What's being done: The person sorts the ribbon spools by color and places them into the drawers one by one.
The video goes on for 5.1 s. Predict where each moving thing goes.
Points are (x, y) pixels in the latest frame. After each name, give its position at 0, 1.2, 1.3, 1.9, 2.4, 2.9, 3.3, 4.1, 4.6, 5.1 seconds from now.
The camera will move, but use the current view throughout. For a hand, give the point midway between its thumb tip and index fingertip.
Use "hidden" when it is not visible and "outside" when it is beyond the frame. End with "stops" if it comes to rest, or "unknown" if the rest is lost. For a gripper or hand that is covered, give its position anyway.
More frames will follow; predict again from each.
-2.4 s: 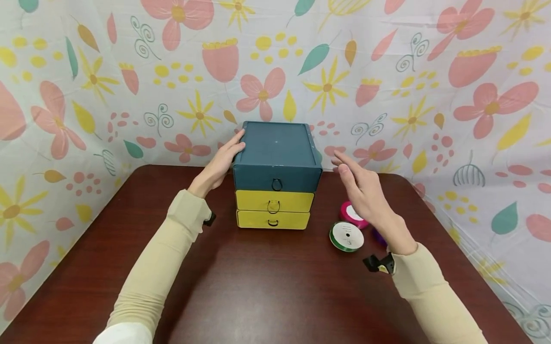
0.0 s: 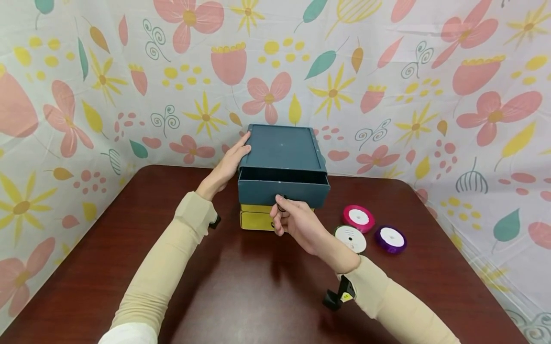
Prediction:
teal drawer: (283, 188) (283, 200) (283, 201) (283, 204) stops
pink ribbon spool: (359, 218) (359, 218) (359, 218) (359, 218) (359, 218) (359, 218) (359, 218) (357, 215) (355, 214) (354, 208)
right hand: (283, 207) (284, 230) (284, 231) (284, 241) (286, 270) (345, 208) (364, 174) (355, 209) (356, 212) (356, 205)

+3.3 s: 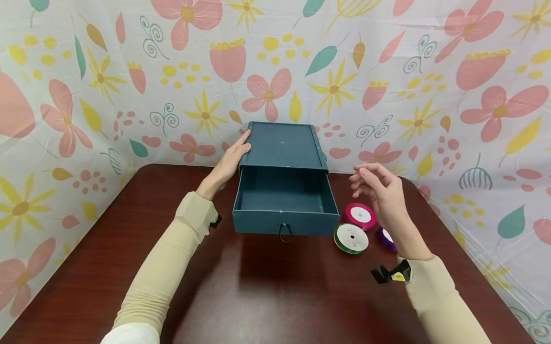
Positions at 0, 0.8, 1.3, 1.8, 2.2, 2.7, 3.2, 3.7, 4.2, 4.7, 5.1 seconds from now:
pink ribbon spool: (361, 216) (358, 213) (356, 212) (355, 206) (352, 197) (348, 185) (347, 175) (340, 167) (312, 180) (297, 188) (289, 191)
right hand: (366, 171) (357, 207) (358, 210) (358, 203) (354, 196) (350, 184) (348, 173) (339, 167) (309, 181) (296, 190) (290, 193)

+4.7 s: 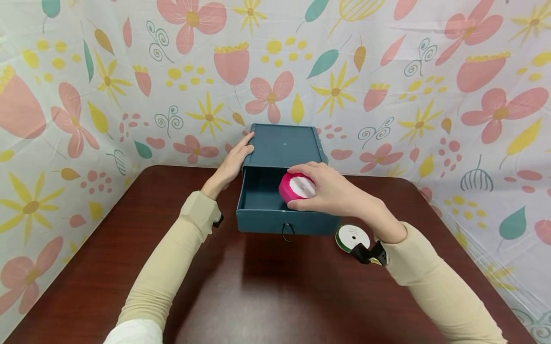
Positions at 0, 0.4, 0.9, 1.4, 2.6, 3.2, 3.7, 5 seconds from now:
teal drawer: (286, 208) (286, 208) (286, 208) (286, 208) (287, 205) (286, 203) (287, 198) (286, 187)
pink ribbon spool: (299, 188) (291, 191) (285, 191) (280, 195) stops
right hand: (298, 190) (292, 194) (287, 194) (295, 201) (286, 241) (287, 236) (289, 227) (289, 203)

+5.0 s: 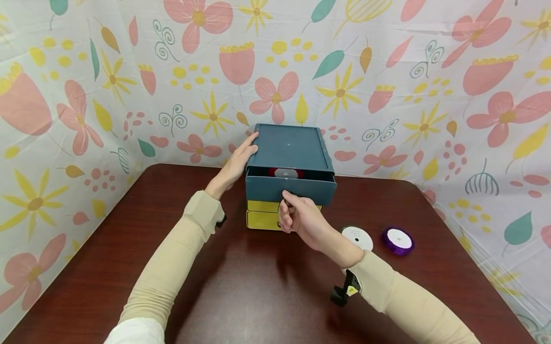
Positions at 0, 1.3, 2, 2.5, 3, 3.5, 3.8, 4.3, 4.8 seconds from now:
yellow drawer: (281, 206) (281, 206) (286, 203) (286, 204) (285, 209) (286, 211) (286, 213) (287, 218) (287, 221)
right hand: (293, 204) (283, 217) (282, 210) (283, 211) (283, 216) (283, 225) (283, 230) (284, 238) (283, 246)

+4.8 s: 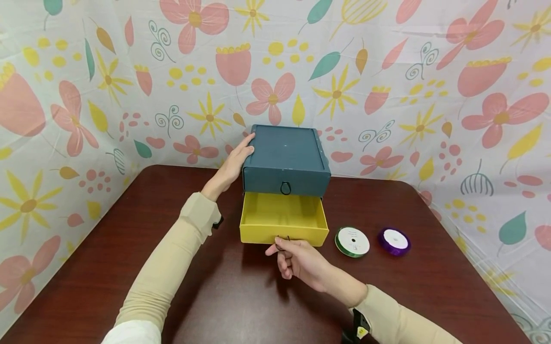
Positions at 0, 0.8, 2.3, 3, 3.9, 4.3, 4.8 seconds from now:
green ribbon spool: (352, 242) (352, 242) (352, 242) (350, 240) (343, 227) (343, 214) (318, 212)
right hand: (280, 247) (279, 258) (358, 210) (349, 237) (344, 224) (342, 211) (318, 211)

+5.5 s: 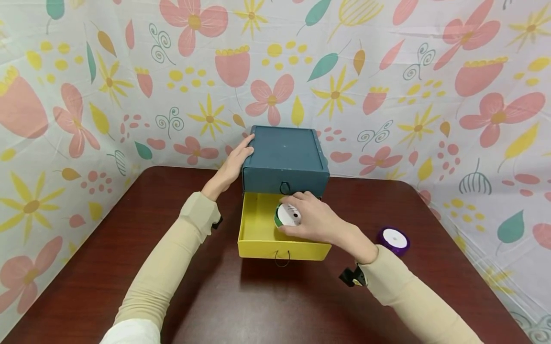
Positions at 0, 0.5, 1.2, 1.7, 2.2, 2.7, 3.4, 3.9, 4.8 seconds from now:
yellow drawer: (283, 230) (283, 230) (283, 230) (283, 230) (283, 229) (283, 224) (283, 217) (282, 211) (282, 205)
green ribbon spool: (289, 217) (281, 219) (278, 213) (278, 213) (278, 213) (278, 213) (278, 213) (278, 213) hidden
right hand: (288, 217) (281, 218) (291, 248) (282, 286) (278, 261) (281, 253) (282, 235) (282, 225) (283, 216)

